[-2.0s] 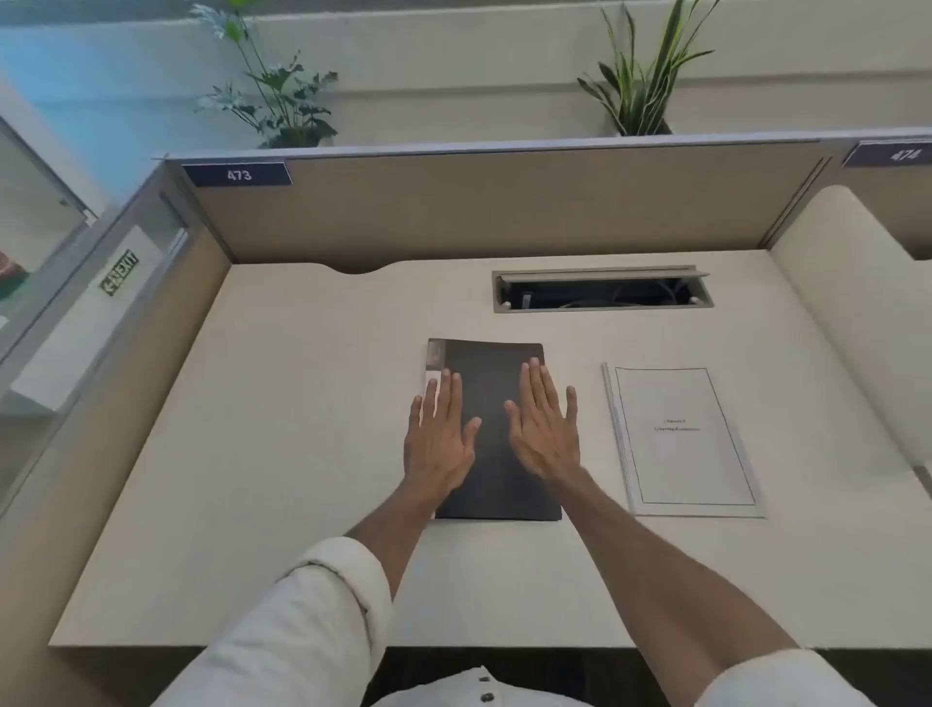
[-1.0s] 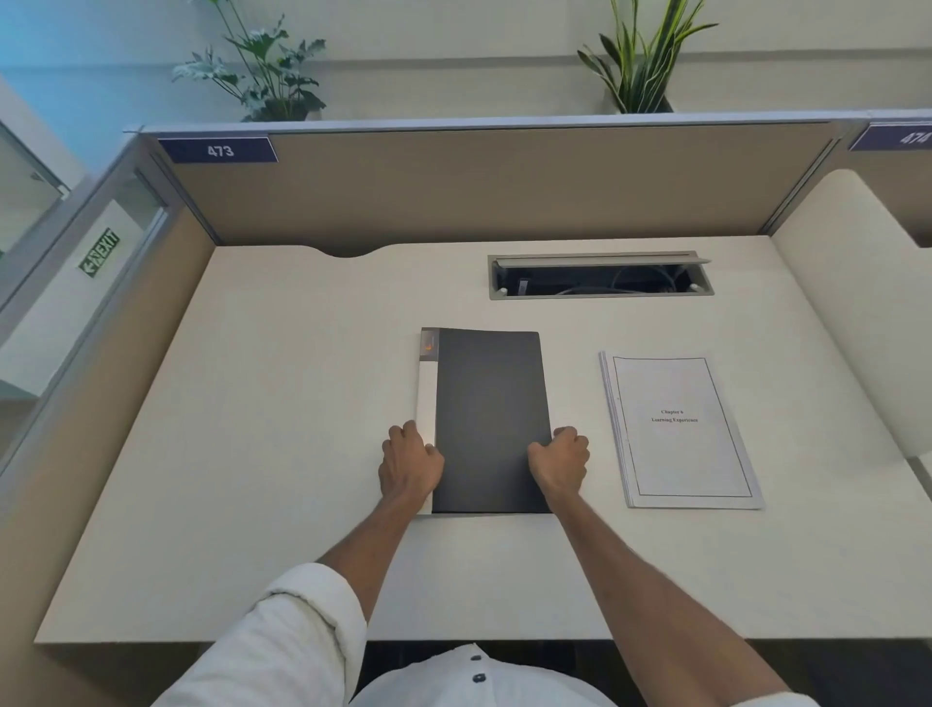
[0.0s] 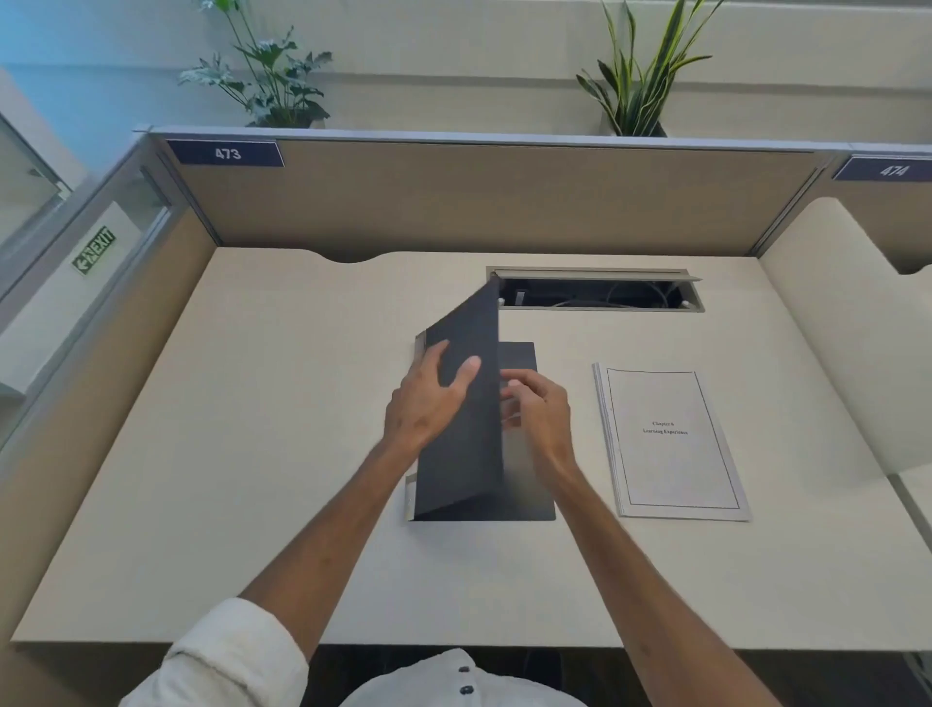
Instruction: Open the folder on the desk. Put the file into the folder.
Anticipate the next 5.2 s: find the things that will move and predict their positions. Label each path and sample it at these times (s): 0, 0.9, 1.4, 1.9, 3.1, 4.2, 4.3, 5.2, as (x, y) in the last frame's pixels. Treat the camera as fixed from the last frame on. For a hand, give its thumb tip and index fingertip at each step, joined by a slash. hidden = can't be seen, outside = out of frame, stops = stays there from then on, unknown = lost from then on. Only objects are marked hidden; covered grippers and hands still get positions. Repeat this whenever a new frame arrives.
dark grey clip folder: (475, 423) (406, 431) stops
left hand: (475, 356)/(444, 337) (308, 409)/(268, 371) (324, 441)/(291, 418) (419, 432)/(401, 387) (422, 410)/(433, 398) (469, 397)/(463, 366) (502, 401)/(495, 372) (621, 430)/(607, 425)
right hand: (515, 386)/(496, 378) (448, 461)/(453, 421) (449, 460)/(454, 422) (472, 430)/(478, 395) (477, 432)/(484, 397) (518, 432)/(526, 387) (552, 433)/(559, 388) (719, 426)/(734, 427)

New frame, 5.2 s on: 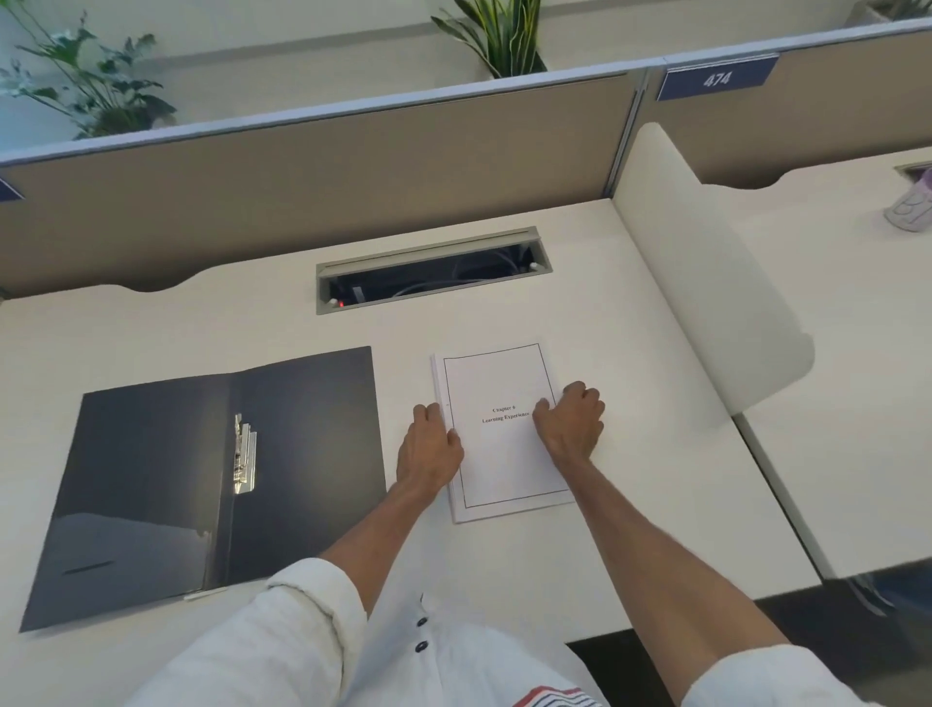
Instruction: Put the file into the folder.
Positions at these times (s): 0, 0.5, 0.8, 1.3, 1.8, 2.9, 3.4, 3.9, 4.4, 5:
white printed paper stack: (504, 426) (506, 425) (507, 426) (494, 414) (373, 428) (302, 457) stops
left hand: (446, 431)/(437, 426) (448, 435)/(437, 416) (448, 433)/(435, 409) (431, 425)/(425, 434) (304, 451)/(312, 445) (209, 515)/(228, 502) (211, 516)/(229, 505) (227, 519)/(228, 526) (235, 521)/(224, 503) (279, 553)/(268, 473)
right hand: (548, 404)/(569, 400) (558, 412)/(562, 396) (552, 416)/(565, 404) (543, 405)/(541, 402) (422, 422)/(426, 417) (343, 439)/(363, 433) (350, 444)/(369, 431) (357, 444)/(367, 432) (353, 435)/(363, 427) (284, 396)/(291, 369)

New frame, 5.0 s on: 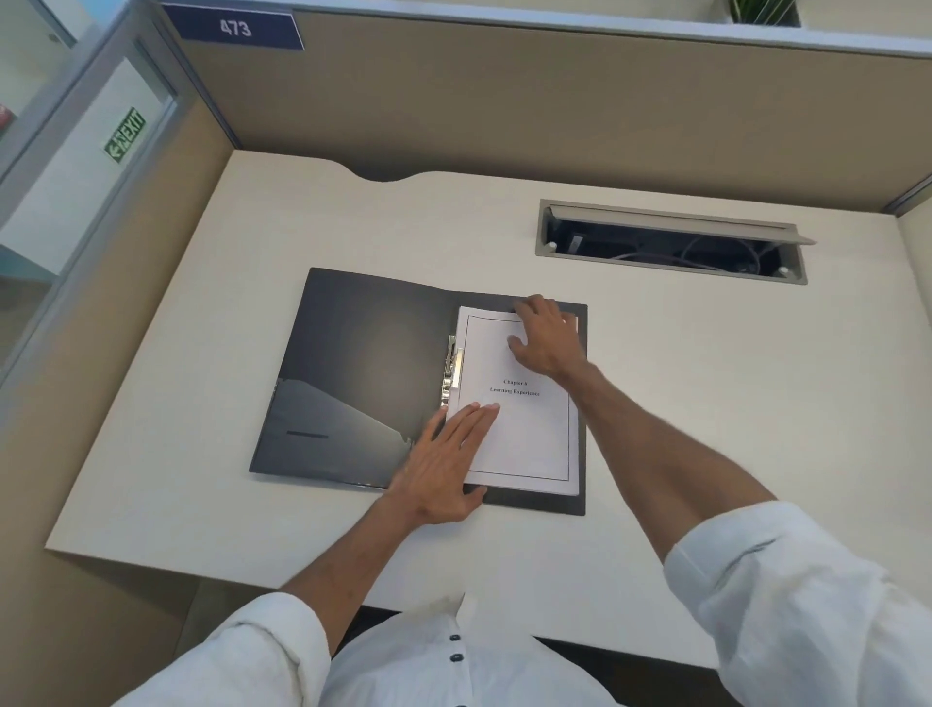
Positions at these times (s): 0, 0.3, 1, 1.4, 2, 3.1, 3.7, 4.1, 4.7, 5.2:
left hand: (486, 487)/(490, 408) (486, 483)/(490, 406) (480, 452)/(460, 396) (458, 449)/(442, 432) (459, 456)/(444, 437) (435, 398)/(429, 375) (437, 373)/(454, 327) (446, 348)/(457, 334) (437, 383)/(448, 369) (445, 399)/(425, 356)
right hand: (515, 336)/(520, 308) (507, 329)/(516, 311) (549, 337)/(559, 316) (588, 411)/(583, 404) (580, 422)/(582, 418) (509, 415)/(509, 365) stops

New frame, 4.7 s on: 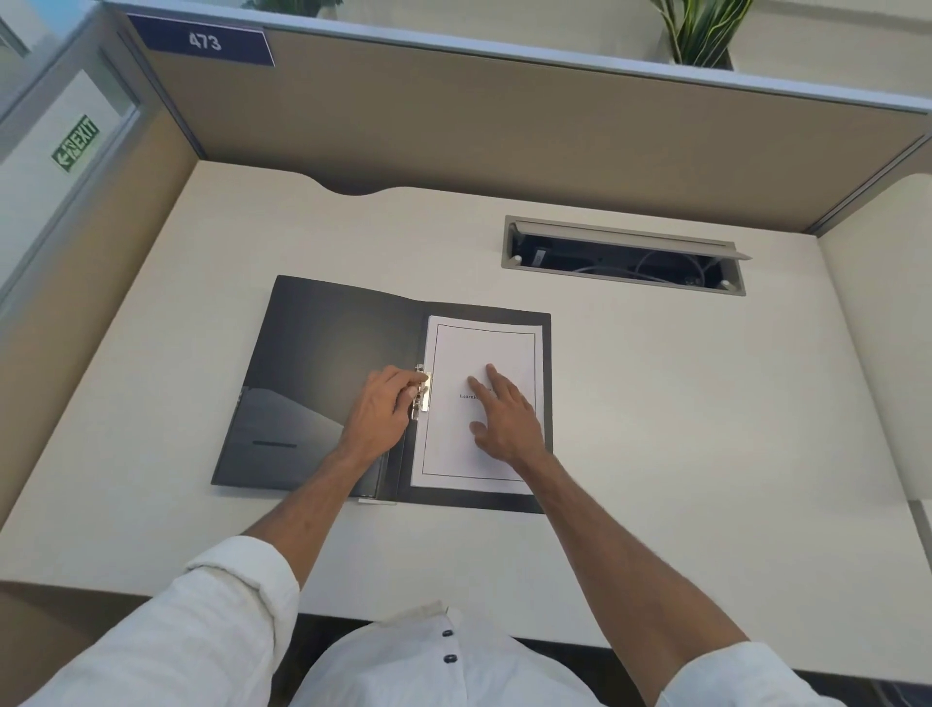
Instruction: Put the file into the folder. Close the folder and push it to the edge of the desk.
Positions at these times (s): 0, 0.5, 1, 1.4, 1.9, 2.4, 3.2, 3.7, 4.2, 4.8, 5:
dark grey clip folder: (396, 394) (396, 394) (396, 394) (396, 394) (403, 400) (394, 396) (485, 400) (486, 405) (476, 398) (421, 348) (421, 325)
left hand: (408, 388)/(419, 375) (417, 405)/(396, 363) (417, 407)/(396, 364) (352, 397)/(337, 358) (260, 409)/(225, 380) (224, 375)/(253, 348) (479, 428)/(480, 379) (463, 450)/(460, 403) (451, 443)/(447, 397) (399, 391)/(389, 345) (397, 365)/(387, 319)
right hand: (475, 420)/(476, 374) (474, 419)/(474, 374) (475, 419)/(474, 373) (439, 411)/(441, 370) (341, 441)/(334, 392) (340, 417)/(347, 371) (546, 392)/(536, 406) (535, 453)/(534, 409) (488, 450)/(501, 402) (434, 390)/(446, 346) (431, 366)/(444, 324)

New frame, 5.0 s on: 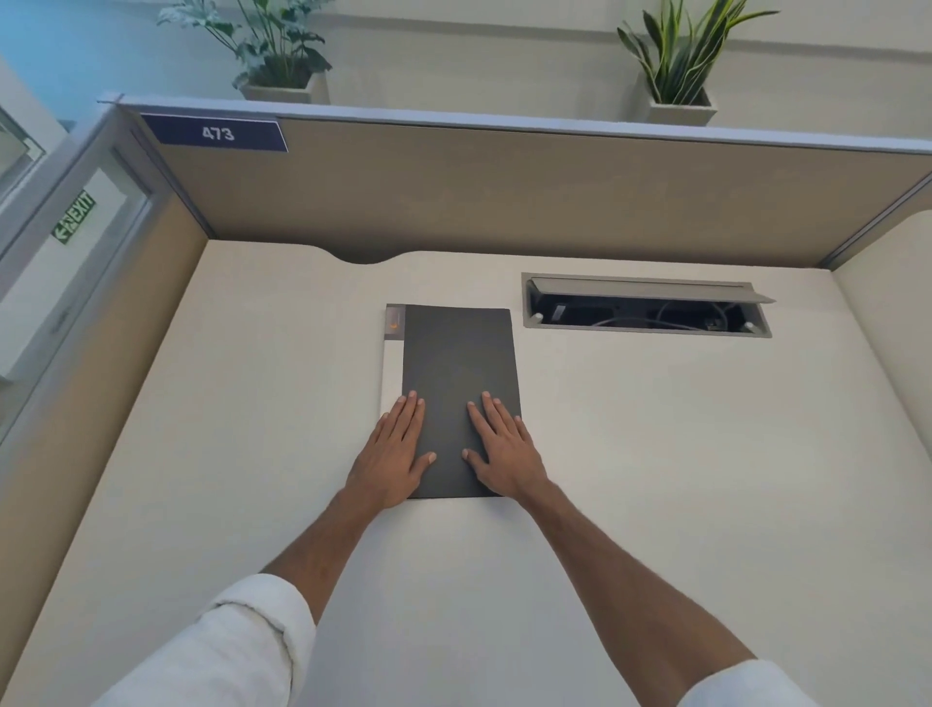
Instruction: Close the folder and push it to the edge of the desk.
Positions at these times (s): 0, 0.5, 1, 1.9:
dark grey clip folder: (451, 399) (452, 341) (457, 325) (459, 324)
left hand: (432, 446)/(416, 397) (432, 383)/(420, 339) (438, 365)/(427, 323) (451, 358)/(443, 320)
right hand: (468, 445)/(476, 398) (465, 382)/(475, 343) (470, 365)/(480, 327) (486, 358)/(499, 322)

